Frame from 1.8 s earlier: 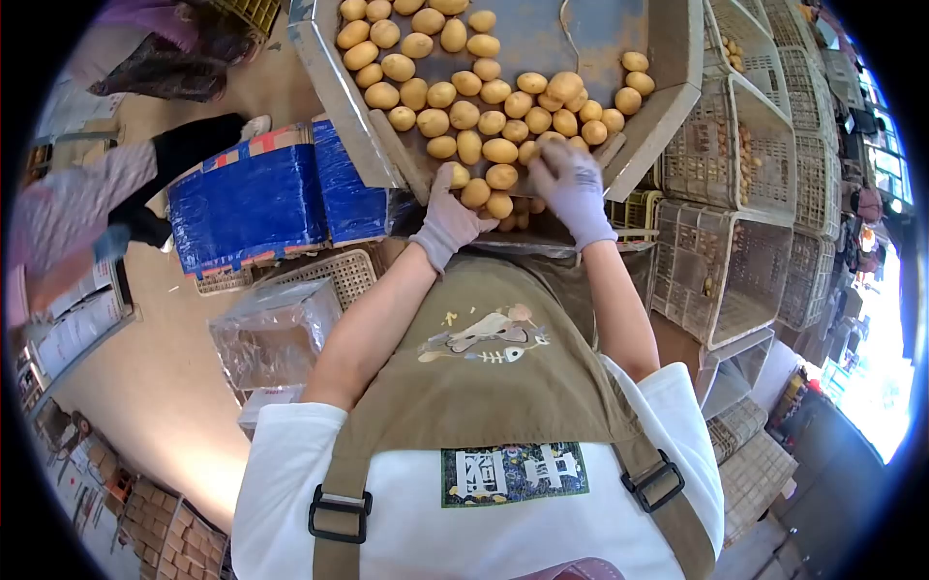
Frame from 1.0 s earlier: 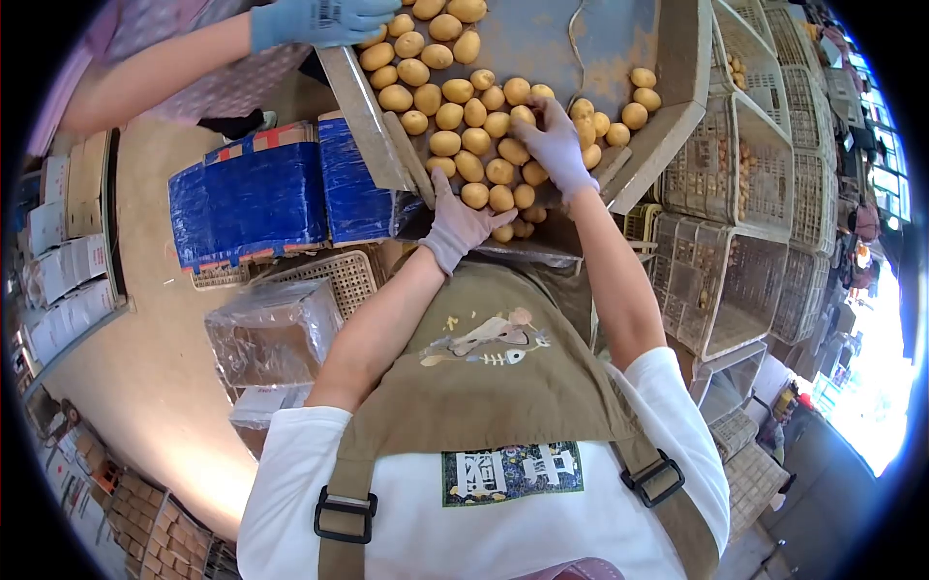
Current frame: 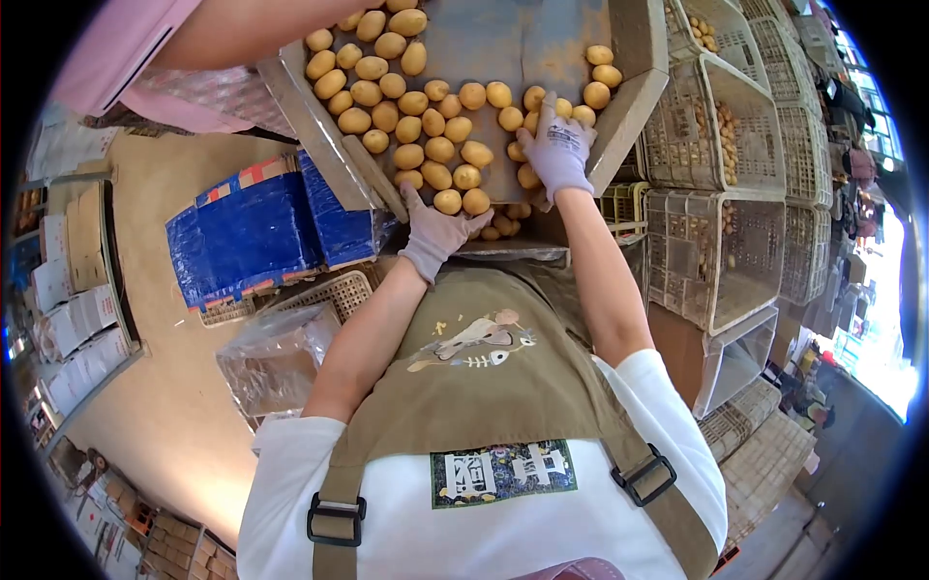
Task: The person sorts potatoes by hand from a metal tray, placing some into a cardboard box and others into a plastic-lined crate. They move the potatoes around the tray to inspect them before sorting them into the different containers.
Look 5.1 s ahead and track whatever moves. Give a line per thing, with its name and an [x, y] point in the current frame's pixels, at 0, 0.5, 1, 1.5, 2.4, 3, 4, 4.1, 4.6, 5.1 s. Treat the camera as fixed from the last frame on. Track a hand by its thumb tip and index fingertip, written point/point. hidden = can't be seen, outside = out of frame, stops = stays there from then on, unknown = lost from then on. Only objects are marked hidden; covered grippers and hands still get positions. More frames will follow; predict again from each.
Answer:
large yellow potato: [516, 118] [527, 127] [573, 112] hidden hidden hidden hidden hidden hidden hidden
yellow potato: hidden hidden hidden hidden hidden hidden [610, 236] [621, 256] hidden hidden
yellow potato: hidden hidden hidden hidden hidden hidden [433, 106] [433, 106] [431, 110] [732, 111]
left hand: [403, 180]/[460, 175] [399, 175]/[458, 166] [402, 180]/[467, 166] [402, 179]/[472, 174] [478, 200]/[476, 166] [417, 182]/[480, 168] [417, 180]/[474, 169] [419, 182]/[477, 172] [419, 183]/[478, 176] [417, 179]/[467, 165]
right hand: [527, 134]/[553, 97] [521, 154]/[547, 102] [580, 131]/[579, 98] [742, 134]/[796, 131] [565, 161]/[565, 126] [501, 180]/[495, 161] [600, 241]/[607, 214] [614, 249]/[620, 223] [439, 138]/[430, 113] [636, 122]/[643, 98]

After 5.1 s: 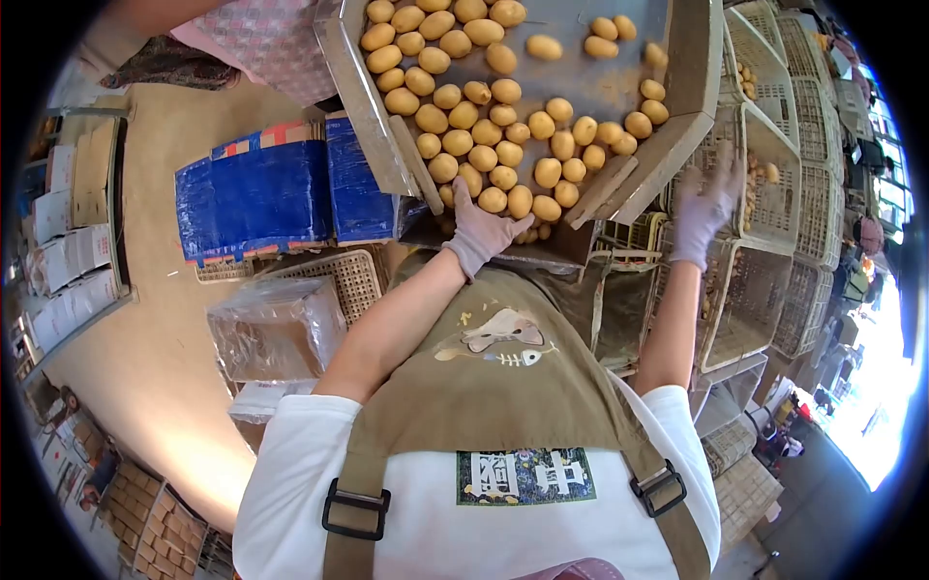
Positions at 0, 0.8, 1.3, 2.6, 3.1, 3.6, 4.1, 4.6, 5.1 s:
yellow potato: hidden hidden [602, 54] [600, 51] [661, 279] hidden hidden hidden hidden
yellow potato: hidden hidden hidden hidden hidden hidden [557, 113] [554, 115] [726, 149]
left hand: [456, 173]/[506, 169] [457, 175]/[507, 170] [458, 175]/[507, 170] [460, 176]/[505, 172] [459, 176]/[507, 171] [460, 184]/[505, 177] [467, 184]/[501, 173] [443, 176]/[487, 181] [437, 176]/[490, 171]
right hand: [682, 163]/[694, 143] [539, 175]/[533, 154] [543, 209]/[538, 180] [595, 65]/[601, 47] [652, 260]/[667, 242] [550, 186]/[564, 154] [570, 220]/[576, 191] [554, 136]/[555, 125] [671, 156]/[675, 132]

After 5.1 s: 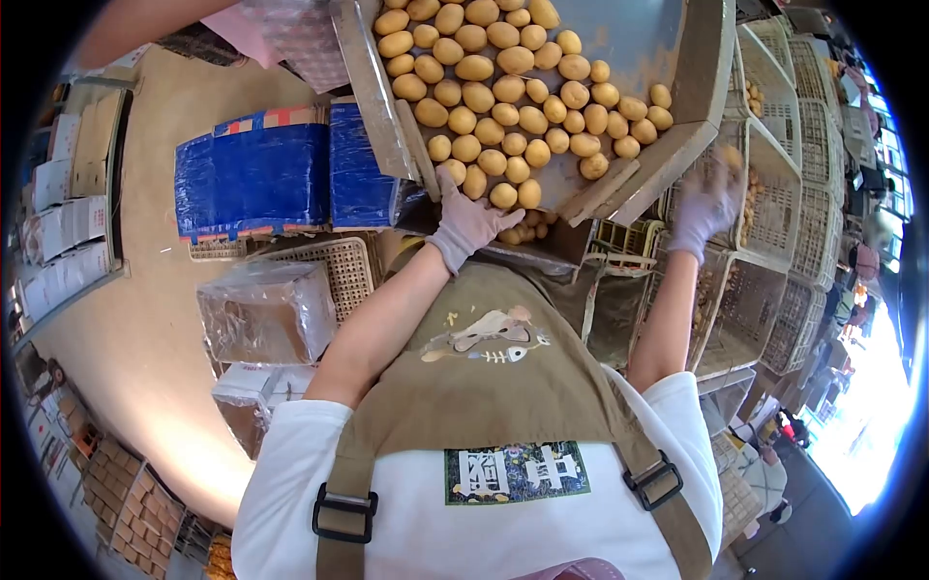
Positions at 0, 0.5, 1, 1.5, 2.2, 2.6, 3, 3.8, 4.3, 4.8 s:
left hand: [438, 164]/[492, 164] [442, 161]/[501, 160] [441, 161]/[499, 164] [442, 157]/[501, 159] [449, 165]/[503, 154] [467, 175]/[478, 178] [449, 162]/[489, 170] [440, 162]/[494, 165] [444, 160]/[501, 163] [448, 164]/[508, 173]
right hand: [674, 161]/[679, 138] [543, 160]/[537, 138] [526, 100]/[531, 85] [627, 89]/[642, 62] [622, 244]/[637, 222] [541, 177]/[542, 155] [533, 180]/[533, 151] [574, 101]/[587, 79] [539, 199]/[545, 162] [506, 168]/[523, 134]

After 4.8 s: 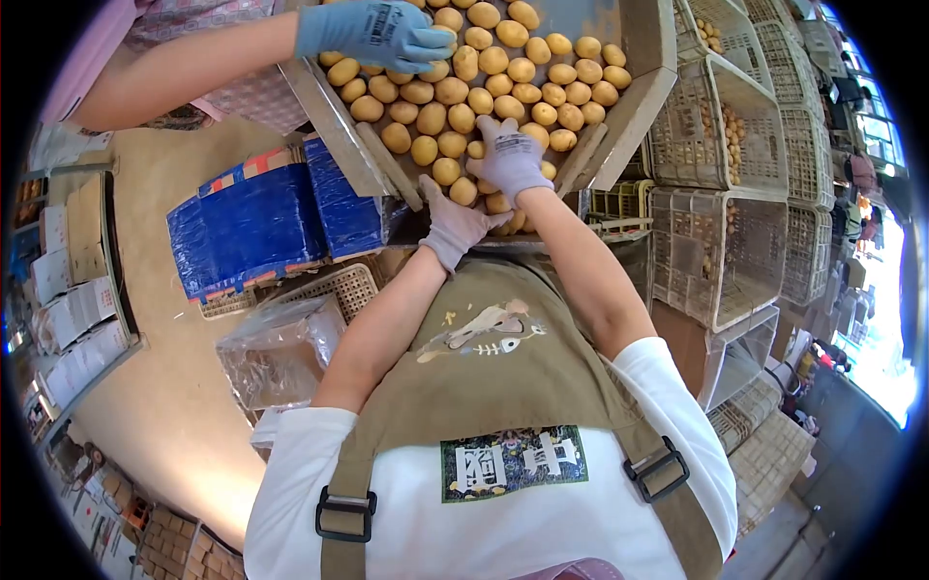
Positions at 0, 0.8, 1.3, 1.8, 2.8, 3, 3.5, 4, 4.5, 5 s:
yellow potato: hidden hidden hidden [477, 107] [599, 204] [612, 253] hidden hidden hidden hidden
blemished yellow potato: hidden hidden hidden hidden [532, 59] [532, 59] [547, 65] [545, 85] hidden hidden
right hand: [477, 162]/[485, 125] [534, 177]/[539, 145] [477, 134]/[476, 110] [480, 118]/[477, 98] [590, 207]/[605, 179] [622, 215]/[632, 190] [537, 91]/[545, 66] [546, 92]/[543, 67] [673, 223]/[681, 207] [561, 42]/[576, 27]

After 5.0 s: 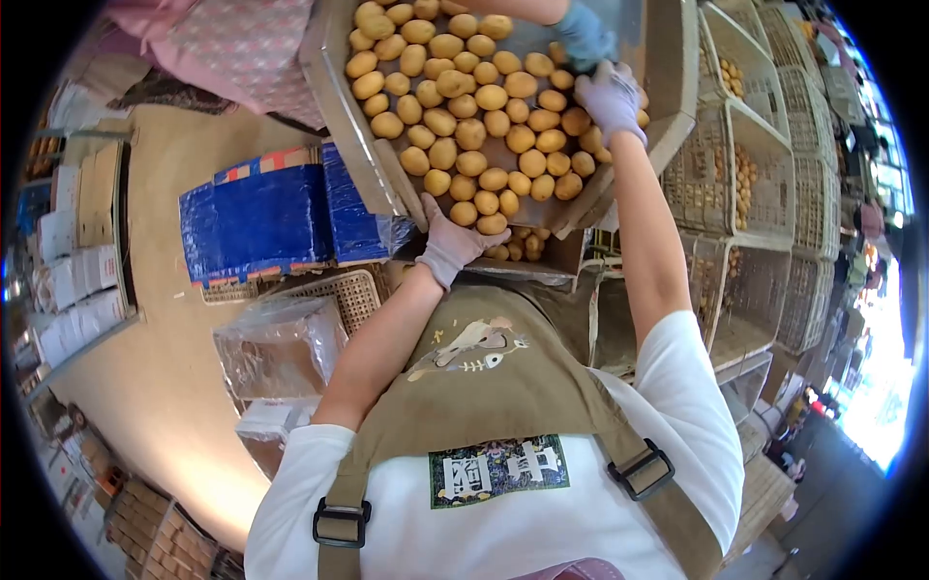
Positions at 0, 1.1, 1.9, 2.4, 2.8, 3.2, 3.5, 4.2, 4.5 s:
large yellow potato: hidden hidden [497, 178] [535, 178] [528, 185] [544, 192] [704, 284] hidden hidden
left hand: [423, 189]/[480, 187] [437, 193]/[477, 192] [427, 192]/[482, 190] [427, 189]/[484, 184] [425, 190]/[484, 184] [427, 190]/[484, 185] [438, 189]/[487, 187] [450, 202]/[477, 201] [463, 205]/[478, 200]
right hand: [584, 79]/[600, 65] [495, 190]/[499, 167] [500, 205]/[503, 153] [564, 174]/[511, 161] [546, 194]/[529, 153] [570, 181]/[530, 172] [719, 292]/[704, 276] [520, 232]/[524, 204] [526, 192]/[531, 161]

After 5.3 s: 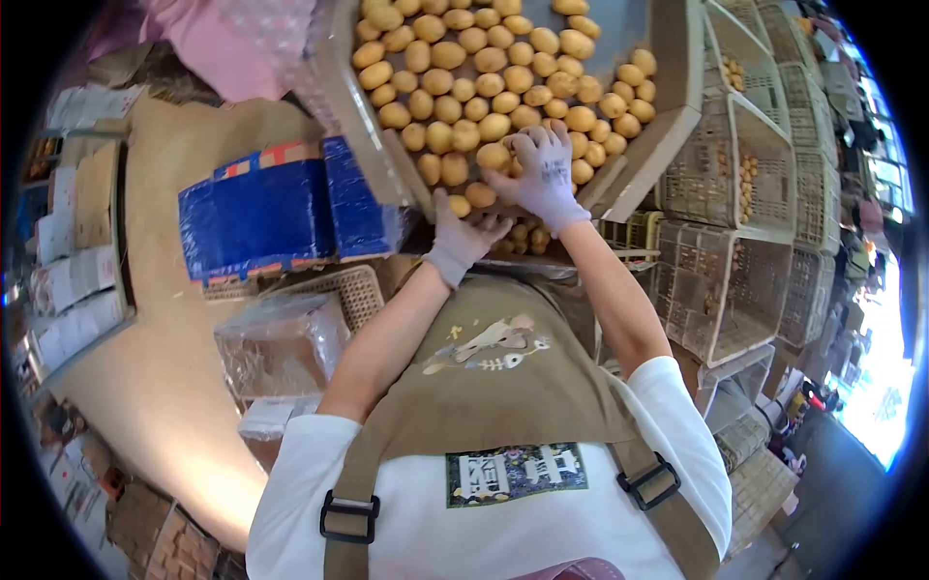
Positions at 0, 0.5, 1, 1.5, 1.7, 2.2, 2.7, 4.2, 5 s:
yellow potato: hidden hidden hidden hidden hidden hidden hidden [631, 111] [739, 130]
left hand: [438, 187]/[479, 192] [438, 187]/[481, 192] [455, 184]/[479, 188] [433, 182]/[479, 182] [431, 181]/[479, 180] [433, 182]/[479, 179] [431, 182]/[483, 181] [431, 179]/[484, 174] [433, 178]/[485, 172]
right hand: [495, 176]/[513, 149] [572, 181]/[581, 153] [520, 186]/[525, 154] [513, 210]/[510, 172] [512, 212]/[508, 174] [561, 142]/[559, 119] [457, 160]/[463, 144] [616, 141]/[610, 118] [690, 126]/[699, 103]

